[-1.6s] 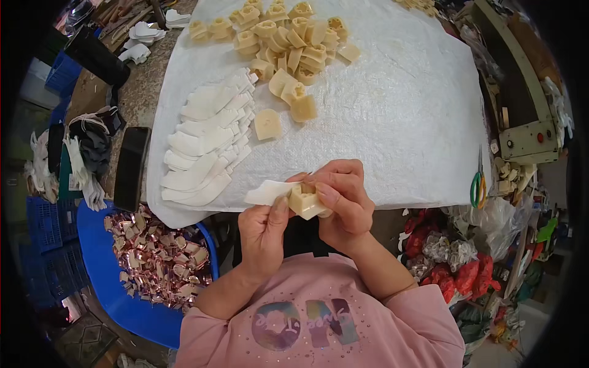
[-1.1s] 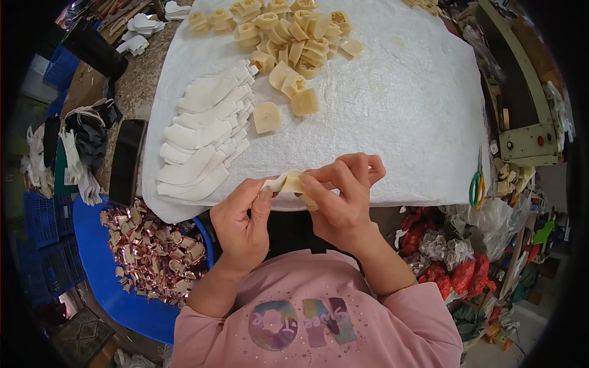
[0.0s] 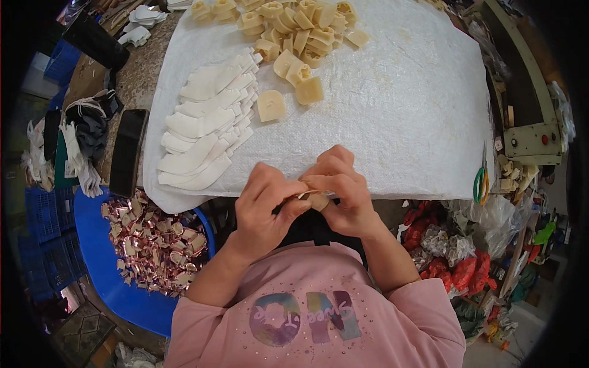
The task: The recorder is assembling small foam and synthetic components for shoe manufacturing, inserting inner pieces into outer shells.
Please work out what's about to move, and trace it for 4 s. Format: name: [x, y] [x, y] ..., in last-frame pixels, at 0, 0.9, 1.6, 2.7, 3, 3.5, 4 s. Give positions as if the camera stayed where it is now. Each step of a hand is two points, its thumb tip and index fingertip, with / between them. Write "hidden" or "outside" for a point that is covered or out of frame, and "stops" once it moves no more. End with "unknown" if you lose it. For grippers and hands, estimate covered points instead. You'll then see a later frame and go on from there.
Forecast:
beige plastic heel block: [308, 191] [308, 189] [305, 196] [312, 193] [317, 183] [306, 194] [309, 206]
curved white and metallic pink strip: [303, 193] [314, 185] [311, 206] [308, 199] [308, 191] [296, 183] [302, 197]
left hand: [302, 189]/[297, 190] [295, 201]/[298, 199] [296, 205]/[295, 209] [306, 188]/[298, 182] [311, 200]/[316, 190] [298, 192]/[303, 157] [295, 199]/[301, 164]
right hand: [310, 202]/[302, 193] [334, 190]/[316, 180] [305, 199]/[298, 173] [312, 191]/[317, 176] [322, 187]/[315, 152] [305, 197]/[305, 171] [297, 195]/[289, 194]

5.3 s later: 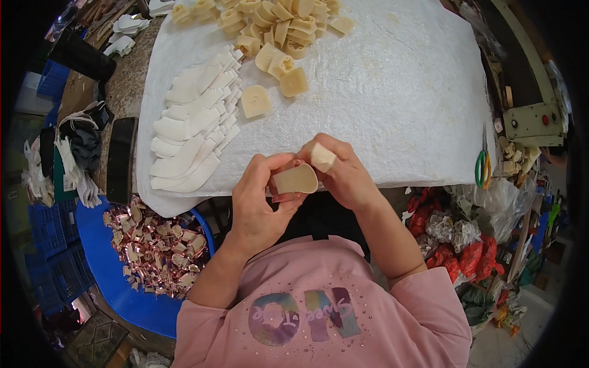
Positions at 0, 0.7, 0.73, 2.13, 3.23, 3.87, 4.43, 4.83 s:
beige plastic heel block: [295, 180] [302, 184] [302, 182] [309, 189] hidden hidden hidden hidden
curved white and metallic pink strip: [293, 193] [307, 197] [307, 195] [310, 193] hidden hidden hidden hidden
curved white and metallic pink strip: [187, 181] [187, 181] [187, 181] [187, 181] [187, 181] [175, 117] [233, 166] [241, 157]
beige plastic heel block: [282, 65] [282, 65] [282, 65] [282, 65] [282, 65] [282, 65] [282, 65] [277, 84]
left hand: [305, 193]/[290, 158] [315, 185]/[296, 166] [314, 184]/[295, 165] [298, 191]/[293, 187] [119, 260]/[110, 250] [210, 175]/[201, 151] [228, 159]/[243, 141] [226, 155]/[248, 137]
right hand: [310, 153]/[305, 160] [311, 166]/[298, 165] [310, 164]/[298, 162] [311, 162]/[289, 170] [232, 144]/[202, 136] [238, 109]/[219, 99] [305, 120]/[298, 100] [310, 95]/[301, 74]

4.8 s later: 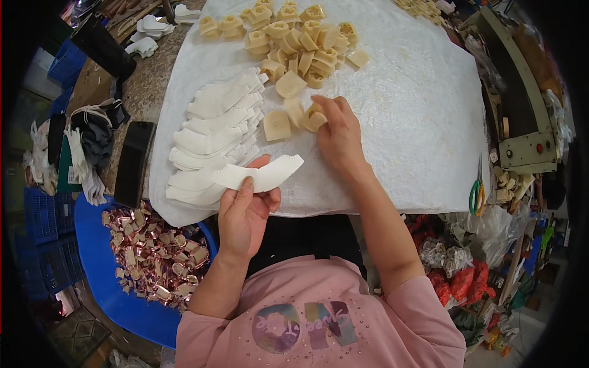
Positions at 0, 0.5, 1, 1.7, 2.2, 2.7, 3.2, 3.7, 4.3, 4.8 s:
beige plastic heel block: [315, 117] [371, 134] [315, 203] [308, 202] [301, 194] [309, 203] [307, 207] [281, 190] [316, 204] [316, 211]
curved white and metallic pink strip: [259, 177] [272, 178] [276, 182] [276, 199] [286, 196] [297, 204] [299, 210] [297, 171] [320, 201] [320, 221]
beige plastic heel block: [295, 111] [330, 129] stops
left hand: [246, 174]/[266, 159] [259, 176]/[282, 164] [281, 184]/[301, 171] [284, 202]/[299, 179] [280, 200]/[285, 191] [295, 207]/[294, 191] [308, 207]/[299, 207] [276, 201]/[275, 201] [306, 217]/[309, 217] [303, 218]/[297, 222]
right hand: [324, 124]/[317, 104] [375, 143]/[371, 120] [325, 201]/[332, 189] [316, 198]/[317, 194] [321, 208]/[312, 199] [318, 206]/[305, 201] [315, 219]/[303, 212] [316, 209]/[316, 192] [333, 204]/[316, 200] [328, 204]/[315, 188]

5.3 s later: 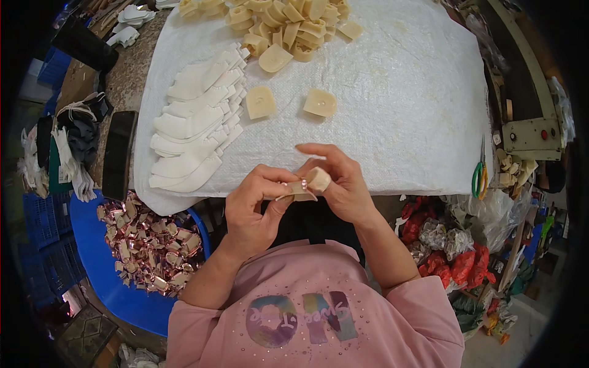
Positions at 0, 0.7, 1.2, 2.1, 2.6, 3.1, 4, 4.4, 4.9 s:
beige plastic heel block: [298, 190] [307, 191] [315, 177] [309, 209] [301, 190] [291, 178] [302, 187] [302, 186] [300, 178]
curved white and metallic pink strip: [300, 195] [298, 192] [303, 183] [296, 186] [290, 179] [278, 175] [297, 203] [306, 201] [307, 190]
left hand: [293, 196]/[285, 192] [302, 188]/[296, 181] [296, 206]/[298, 182] [298, 208]/[300, 156] [284, 182]/[290, 156] [287, 198]/[273, 135] [306, 193]/[299, 164] [313, 187]/[295, 168] [307, 180]/[299, 157]
right hand: [306, 174]/[300, 150] [307, 183]/[311, 178] [312, 190]/[312, 147] [296, 193]/[290, 193] [301, 194]/[283, 170] [297, 179]/[300, 153] [312, 164]/[308, 168] [314, 166]/[299, 165] [314, 165]/[297, 155]

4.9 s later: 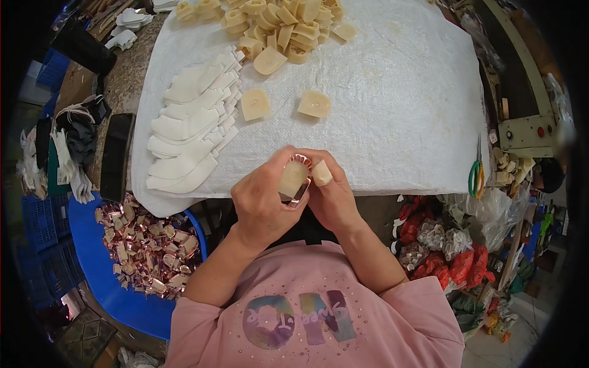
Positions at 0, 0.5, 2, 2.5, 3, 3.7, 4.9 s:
beige plastic heel block: [294, 178] [281, 171] [129, 231] hidden hidden hidden hidden
curved white and metallic pink strip: [301, 190] [287, 181] [131, 233] hidden hidden hidden hidden
beige plastic heel block: [314, 104] [314, 104] [314, 104] [314, 104] [314, 104] [314, 104] [330, 122]
curved white and metallic pink strip: [184, 182] [184, 182] [184, 182] [184, 182] [184, 184] [183, 186] [248, 156]
left hand: [301, 180]/[292, 157] [299, 177]/[283, 154] [128, 232]/[127, 228] [173, 192]/[167, 187] [179, 189]/[173, 185] [180, 186]/[172, 178] [236, 155]/[258, 142]
right hand: [308, 165]/[291, 156] [312, 166]/[295, 148] [235, 167]/[226, 152] [187, 170]/[175, 163] [175, 169]/[167, 164] [197, 167]/[172, 166] [335, 136]/[337, 123]

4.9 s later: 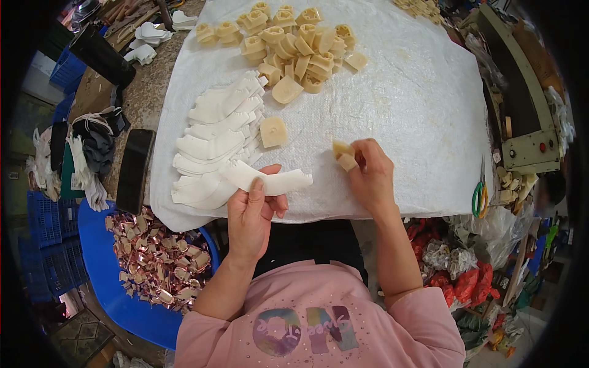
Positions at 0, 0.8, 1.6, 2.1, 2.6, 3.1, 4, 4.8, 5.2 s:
beige plastic heel block: [343, 150] [315, 209] [299, 193] [306, 196] [312, 208] [303, 200] [320, 204] [318, 221] [310, 204]
curved white and metallic pink strip: [267, 180] [276, 195] [283, 196] [291, 203] [301, 204] [294, 211] [325, 200] [321, 236] [314, 215]
left hand: [257, 179]/[276, 167] [284, 203]/[307, 187] [284, 198]/[291, 190] [293, 211]/[298, 188] [310, 206]/[302, 204] [297, 206]/[299, 207] [311, 216]/[313, 215] [311, 226]/[305, 232] [301, 206]/[296, 198]
right hand: [347, 163]/[349, 150] [318, 205]/[326, 200] [318, 206]/[312, 195] [321, 208]/[313, 198] [320, 215]/[311, 208] [311, 215]/[306, 201] [345, 204]/[326, 197] [316, 224]/[305, 196] [326, 203]/[312, 183]

